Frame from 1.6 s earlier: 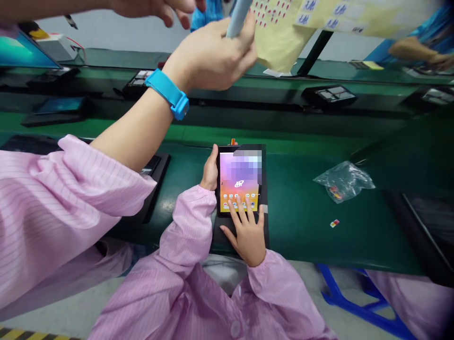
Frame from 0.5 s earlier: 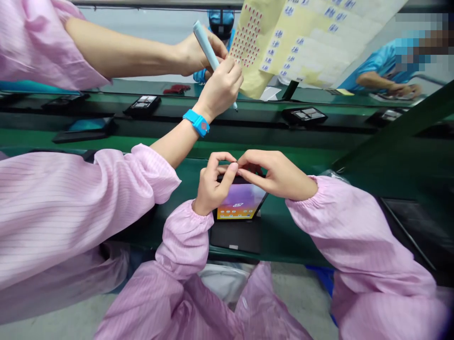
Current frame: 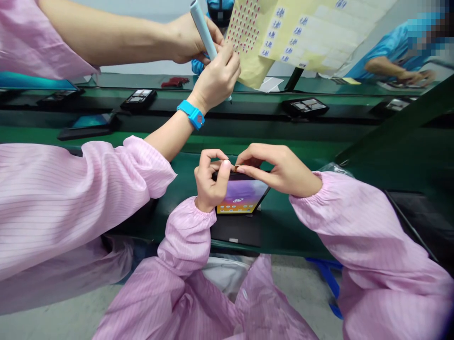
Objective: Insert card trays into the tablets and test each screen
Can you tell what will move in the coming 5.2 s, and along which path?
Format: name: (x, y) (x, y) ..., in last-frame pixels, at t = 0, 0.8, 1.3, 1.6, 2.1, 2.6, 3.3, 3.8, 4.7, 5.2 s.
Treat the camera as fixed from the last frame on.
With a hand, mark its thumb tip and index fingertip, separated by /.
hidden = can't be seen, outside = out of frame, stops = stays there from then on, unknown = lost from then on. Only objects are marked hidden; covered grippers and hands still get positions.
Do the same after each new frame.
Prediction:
black tablet: (241, 194) (234, 183) (240, 186) (241, 187) (241, 186) (243, 186) (241, 184) (241, 202) (241, 211) (241, 205)
black foam pad: (236, 219) (236, 219) (236, 219) (236, 219) (236, 219) (236, 219) (236, 219) (236, 219) (242, 215) (242, 212)
small orange card tray: (235, 169) (284, 193) (289, 195) stops
left hand: (227, 160)/(225, 160) (215, 149)/(229, 156) (218, 151)/(235, 157) (217, 151)/(234, 155) (218, 151)/(235, 153) (217, 151)/(236, 156) (217, 151)/(235, 155) (224, 161)/(231, 166) (238, 245)/(215, 201) (241, 240)/(218, 198)
right hand: (239, 171)/(238, 170) (287, 187)/(286, 192) (224, 186)/(230, 164) (217, 204)/(227, 181) (216, 227)/(225, 202) (233, 183)/(238, 162) (225, 224)/(232, 200) (254, 240)/(277, 212) (247, 226)/(238, 212) (256, 219)/(266, 190)

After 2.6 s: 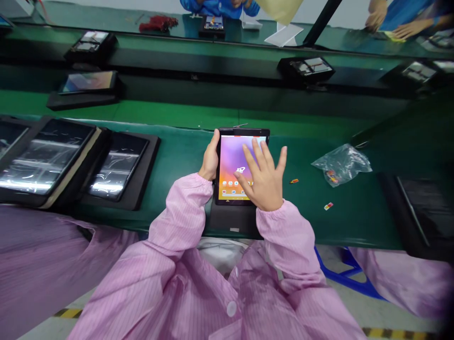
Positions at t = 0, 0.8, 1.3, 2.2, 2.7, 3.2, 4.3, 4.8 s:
black tablet: (242, 167) (239, 165) (238, 183) (239, 193) (239, 187) (254, 121) (290, 105) (290, 105)
black foam pad: (237, 204) (237, 204) (237, 204) (241, 201) (241, 196) (255, 132) (291, 116) (291, 116)
black tablet: (89, 82) (89, 82) (89, 82) (89, 82) (89, 82) (89, 82) (160, 69) (217, 189)
black foam pad: (84, 95) (84, 95) (84, 95) (84, 95) (84, 95) (84, 95) (170, 96) (231, 202)
left hand: (217, 128)/(240, 136) (216, 129)/(239, 134) (225, 141)/(233, 147) (238, 235)/(213, 190) (241, 230)/(216, 187) (259, 137)/(240, 119) (161, 95)/(163, 114) (217, 242)/(221, 258)
right hand: (235, 171)/(243, 145) (224, 214)/(233, 189) (256, 232)/(283, 202) (249, 217)/(239, 201) (258, 209)/(273, 176) (261, 144)/(277, 116) (200, 89)/(204, 88) (245, 148)/(235, 150)

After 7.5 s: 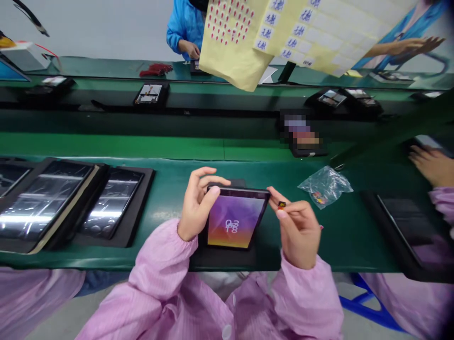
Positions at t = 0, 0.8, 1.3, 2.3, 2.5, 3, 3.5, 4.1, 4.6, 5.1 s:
black tablet: (236, 217) (230, 248) (231, 248) (228, 219) (227, 209) stops
small orange card tray: (282, 204) (231, 245) (228, 241) (223, 177) (221, 168) stops
left hand: (219, 187)/(219, 175) (217, 229)/(219, 232) (211, 235)/(215, 236) (195, 168)/(222, 176) (200, 165)/(222, 168) (203, 171)/(218, 167) stops
right hand: (280, 211)/(284, 215) (243, 245)/(225, 237) (237, 243)/(231, 243) (256, 207)/(256, 181) (252, 209)/(257, 190) (251, 203)/(250, 189) (254, 216)/(255, 196) (249, 202)/(244, 187) (232, 220)/(236, 194) (232, 213)/(242, 189)

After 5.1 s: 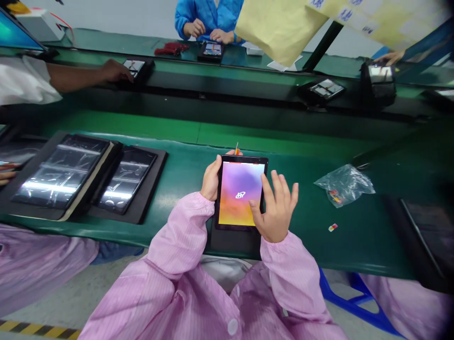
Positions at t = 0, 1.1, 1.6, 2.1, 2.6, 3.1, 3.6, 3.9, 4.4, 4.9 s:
black tablet: (241, 194) (242, 193) (241, 194) (242, 193) (242, 194) (242, 194) (244, 196) (247, 204) (250, 221) (252, 218)
small orange card tray: (237, 151) (237, 152) (237, 151) (237, 151) (237, 152) (238, 152) (241, 153) (250, 166) hidden hidden
left hand: (220, 154)/(235, 151) (220, 154)/(235, 151) (220, 154)/(235, 151) (220, 154)/(234, 151) (220, 155)/(235, 152) (220, 154)/(235, 151) (220, 156)/(236, 151) (220, 172)/(240, 161) (220, 198)/(241, 181) (222, 191)/(242, 175)
right hand: (250, 200)/(262, 177) (215, 237)/(229, 209) (215, 240)/(228, 212) (217, 240)/(229, 214) (220, 209)/(233, 184) (219, 239)/(229, 214) (259, 200)/(259, 184) (252, 170)/(251, 169) (254, 196)/(260, 202) (256, 192)/(261, 187)

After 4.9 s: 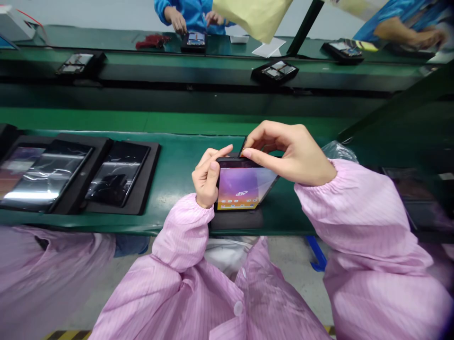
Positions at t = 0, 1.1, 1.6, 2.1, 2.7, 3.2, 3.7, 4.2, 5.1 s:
black tablet: (243, 185) (241, 183) (244, 177) (237, 172) (236, 172) (236, 172) (235, 182) (244, 192) (238, 133)
black foam pad: (238, 202) (238, 202) (238, 202) (238, 202) (238, 202) (238, 202) (237, 197) (237, 203) (239, 141)
small orange card tray: hidden (247, 147) (281, 112) (276, 177) stops
left hand: (213, 163)/(230, 147) (213, 161)/(229, 145) (213, 152)/(227, 140) (213, 137)/(222, 134) (212, 138)/(221, 134) (212, 138)/(221, 134) (207, 143)/(219, 147) (224, 158)/(224, 152) (237, 149)/(222, 130)
right hand: (242, 156)/(248, 155) (240, 160)/(247, 154) (280, 122)/(285, 124) (259, 173)/(270, 156) (212, 219)/(226, 189) (214, 226)/(225, 198) (259, 171)/(254, 162) (281, 170)/(261, 163) (241, 159)/(261, 136)

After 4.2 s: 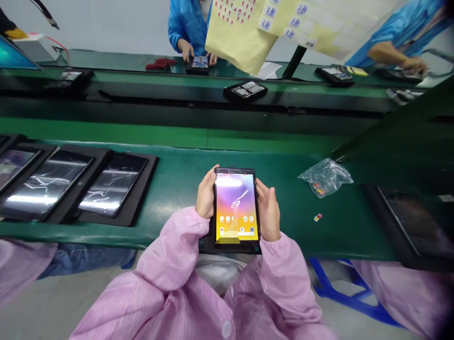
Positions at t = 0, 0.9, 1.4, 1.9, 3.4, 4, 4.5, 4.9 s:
black tablet: (236, 208) (227, 149) (283, 122) stops
black foam pad: (230, 218) (228, 156) (282, 130) stops
black tablet: (113, 185) (113, 185) (121, 182) (166, 194) (224, 207) (215, 190) (236, 193) (231, 194)
black foam pad: (119, 191) (119, 191) (128, 187) (166, 202) (220, 215) stops
small orange card tray: (270, 192) (270, 192) (270, 192) (270, 192) (270, 192) (270, 192) (271, 194) (285, 165)
left hand: (217, 173)/(218, 167) (230, 164)/(217, 146) (99, 175)/(99, 177) (155, 193)/(145, 190) (208, 182)/(208, 173) (195, 164)/(201, 150) (233, 167)/(241, 170) (237, 171)/(238, 172)
right hand: (272, 187)/(254, 179) (235, 173)/(256, 152) (164, 173)/(171, 162) (181, 187)/(191, 178) (242, 202)/(246, 192) (251, 193)/(254, 174) (266, 188)/(273, 192) (286, 164)/(291, 158)

